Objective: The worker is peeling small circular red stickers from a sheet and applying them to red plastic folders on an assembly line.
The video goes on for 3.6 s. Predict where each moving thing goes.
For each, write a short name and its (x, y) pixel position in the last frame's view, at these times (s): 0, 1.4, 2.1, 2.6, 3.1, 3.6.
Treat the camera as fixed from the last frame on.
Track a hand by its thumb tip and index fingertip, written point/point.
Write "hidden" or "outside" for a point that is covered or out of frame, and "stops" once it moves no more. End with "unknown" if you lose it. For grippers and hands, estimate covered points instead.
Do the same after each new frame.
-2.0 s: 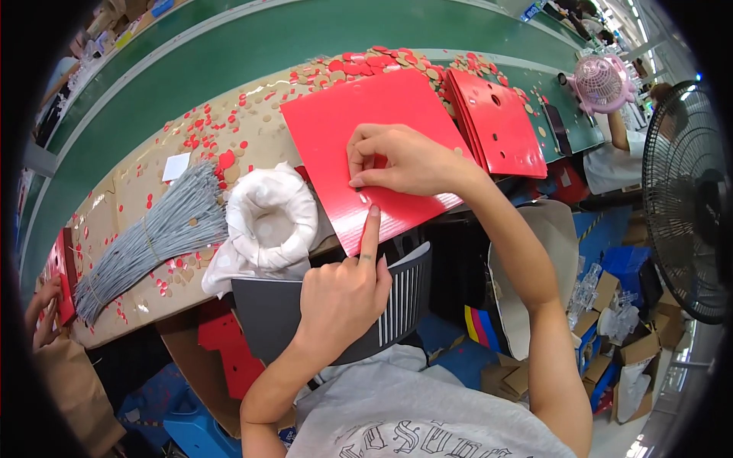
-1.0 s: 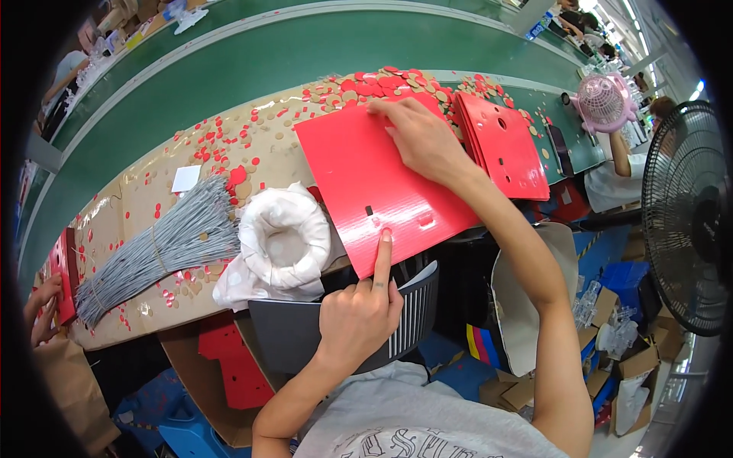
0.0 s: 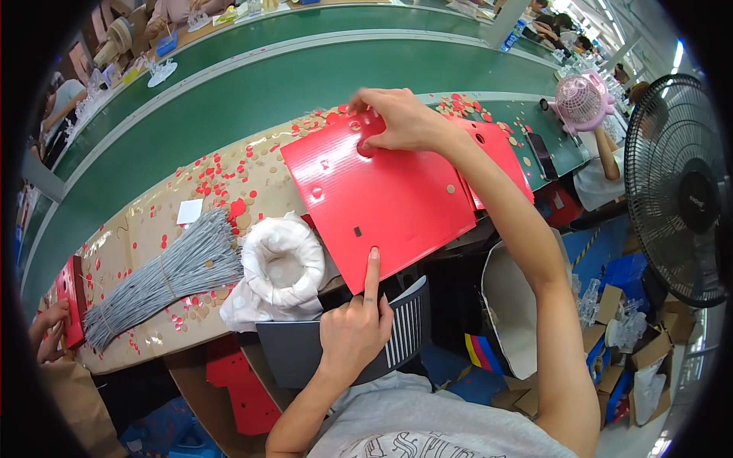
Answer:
black adhesive pad sheet: (349, 341) (382, 340) (372, 339) (371, 342) (360, 353) (352, 349)
red glossy cardboard sheet: (380, 197) (493, 161) stops
small black sticker: hidden hidden hidden (386, 373) (368, 225) (358, 230)
left hand: (378, 303)/(369, 250) (370, 305)/(365, 270) (341, 298)/(337, 274) (346, 301)/(341, 280) (381, 298)/(366, 249) (375, 296)/(375, 251)
right hand: (363, 142)/(357, 112) (407, 251)/(393, 235) (393, 374)/(391, 365) (393, 378)/(394, 367) (373, 221)/(375, 213) (358, 226)/(362, 220)

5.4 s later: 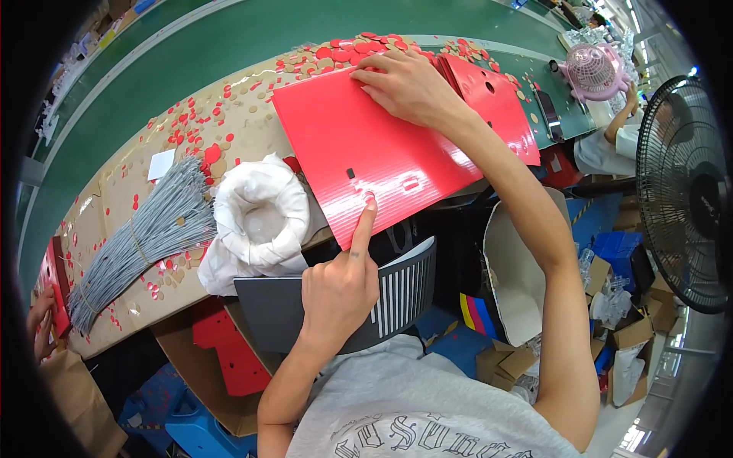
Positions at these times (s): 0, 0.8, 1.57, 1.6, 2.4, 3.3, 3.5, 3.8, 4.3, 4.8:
black adhesive pad sheet: (341, 303) (342, 303) (340, 302) (341, 301) (367, 306) (342, 292) (338, 295) (338, 296) (353, 321) (352, 318)
red glossy cardboard sheet: (372, 149) (376, 147) (383, 137) (385, 133) (491, 112) (501, 109) stops
small black sticker: hidden hidden hidden hidden hidden hidden hidden hidden (375, 183) (357, 178)
left hand: (361, 257)/(366, 201) (358, 251)/(364, 199) (358, 249)/(370, 200) (360, 250)/(371, 203) (356, 254)/(362, 212) (294, 227)/(280, 184) (287, 230)/(274, 188) (294, 233)/(288, 196) (377, 258)/(356, 201) (380, 255)/(368, 200)
right hand: (366, 85)/(358, 74) (368, 92)/(358, 72) (372, 67)/(371, 41) (376, 62)/(375, 38) (493, 81)/(481, 60) (374, 329)/(372, 319) (373, 332)/(371, 323) (371, 335)/(372, 328) (386, 179)/(391, 164) (362, 169)/(364, 162)

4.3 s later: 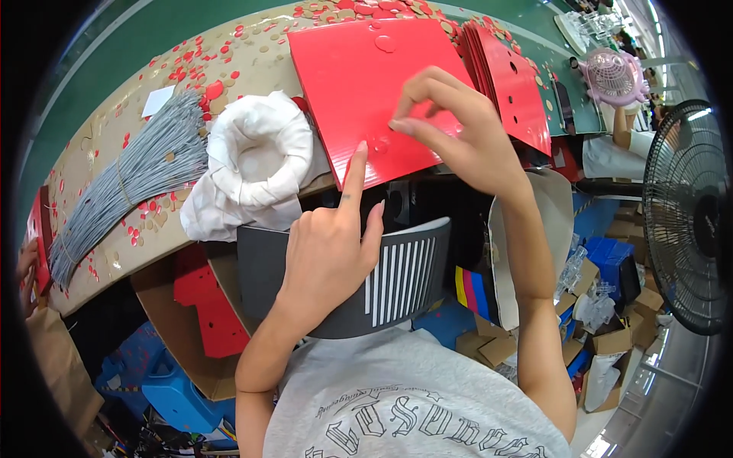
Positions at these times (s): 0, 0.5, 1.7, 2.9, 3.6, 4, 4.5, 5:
black adhesive pad sheet: (346, 281) (346, 278) (346, 267) (348, 260) (353, 259) (382, 295) (381, 288) (386, 290)
red glossy cardboard sheet: (378, 94) (378, 94) (378, 94) (378, 94) (401, 90) (537, 36) (510, 93) (509, 94)
small black sticker: (392, 126) (369, 124) (364, 122) (364, 122) (372, 120) hidden hidden hidden
left hand: (379, 214)/(363, 149) (383, 212)/(377, 151) (360, 215)/(373, 151) (361, 207)/(374, 148) (360, 205)/(381, 149) (387, 249)/(408, 216) (376, 234)/(397, 209) (375, 229)/(392, 201)
right hand: (402, 127)/(408, 112) (374, 118)/(377, 111) (388, 47)/(386, 38) (388, 45)/(379, 28) (403, 26)/(399, 9) (542, 2)/outside (512, 67)/(501, 44) (513, 66)/(502, 44)

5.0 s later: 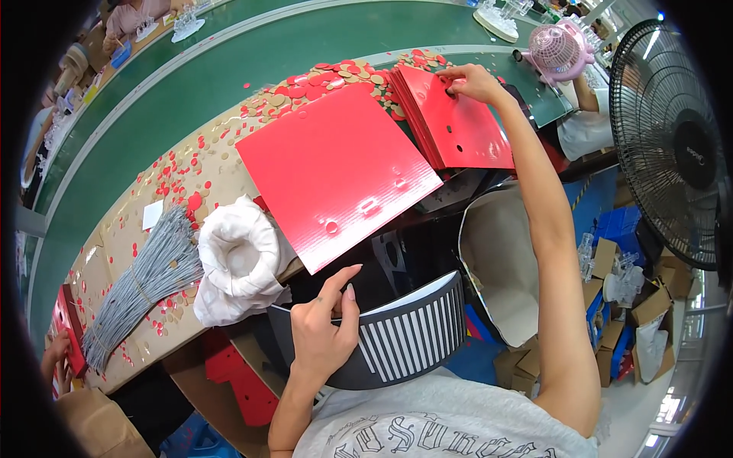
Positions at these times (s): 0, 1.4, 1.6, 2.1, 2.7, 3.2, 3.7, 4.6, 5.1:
black adhesive pad sheet: (369, 341) (322, 323) (325, 321) (343, 344) (330, 338) (324, 339) (316, 335) (319, 330) (320, 328)
small black sticker: hidden hidden hidden (319, 187) (316, 202) stops
left hand: (348, 292)/(355, 265) (270, 274)/(263, 247) (275, 278)/(267, 251) (337, 276)/(314, 226) (353, 274)/(330, 224) (345, 275)/(331, 224) (338, 278)/(330, 224) stops
right hand: (452, 88)/(436, 72) (363, 361)/(362, 353) (363, 359)/(365, 352) (324, 182)/(324, 175) (316, 198)/(319, 190) (316, 200)/(317, 191) (330, 143)/(323, 129) (321, 119)/(313, 108) (323, 121)/(317, 108)

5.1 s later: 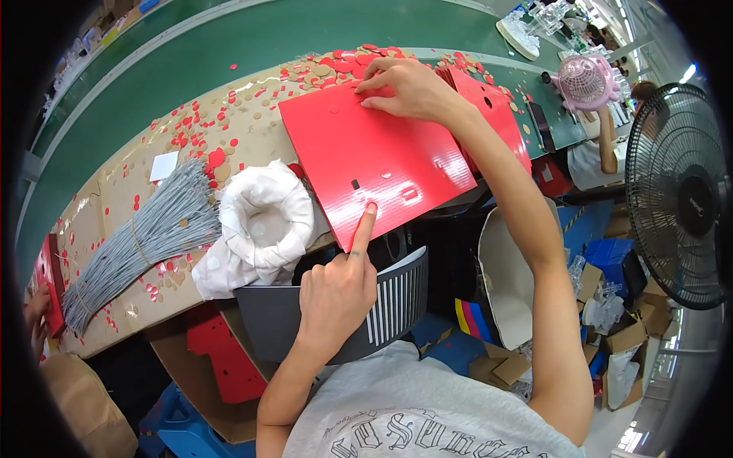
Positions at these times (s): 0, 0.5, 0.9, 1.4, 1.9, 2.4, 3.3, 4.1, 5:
black adhesive pad sheet: (338, 311) (336, 315) (337, 316) (361, 322) (371, 319) (359, 309) (350, 318) (365, 325) (342, 311)
red glossy cardboard sheet: (373, 158) (377, 157) (380, 154) (443, 56) (494, 127) stops
left hand: (361, 262)/(367, 206) (362, 260)/(368, 205) (361, 258)/(366, 204) (367, 277)/(371, 233) (372, 272)/(379, 237) (329, 254)/(329, 232) (319, 248)/(324, 231) (350, 260)/(338, 213) (364, 261)/(362, 208)
right hand: (368, 102)/(363, 87) (370, 100)/(359, 76) (367, 90)/(361, 64) outside (493, 95)/(482, 76) (490, 93)/(485, 66) (382, 360)/(382, 352) (394, 230)/(399, 219) (355, 177)/(359, 171)

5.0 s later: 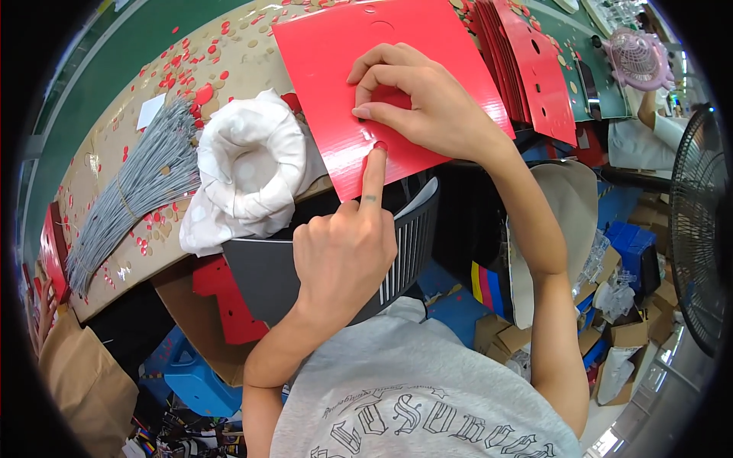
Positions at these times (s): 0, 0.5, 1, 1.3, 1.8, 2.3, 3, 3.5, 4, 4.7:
black adhesive pad sheet: (338, 269) (339, 268) (338, 272) (334, 269) (333, 269) (334, 264) (339, 254) (346, 269) (359, 282) (387, 290)
red glossy cardboard sheet: (384, 89) (384, 89) (384, 89) (384, 89) (384, 89) (384, 89) (397, 73) (404, 49) (550, 72) (546, 86)
small black sticker: (360, 117) (366, 121) (361, 115) (361, 115) (361, 115) (361, 115) (364, 109) (365, 93) hidden hidden
left hand: (370, 210)/(371, 146) (372, 218)/(374, 149) (371, 218)/(373, 151) (368, 216)/(371, 151) (370, 210)/(374, 145) (371, 208)/(376, 147) (368, 197)/(373, 138) (368, 214)/(384, 156) (376, 226)/(394, 168) (382, 209)/(384, 169)
right hand: (364, 107)/(370, 101) (368, 113)/(374, 105) (386, 65)/(389, 41) (394, 48)/(390, 30) (390, 30)/(383, 11) (393, 25)/(380, 0) (392, 10)/outside outside (548, 35)/(537, 11) (553, 43)/(549, 16)

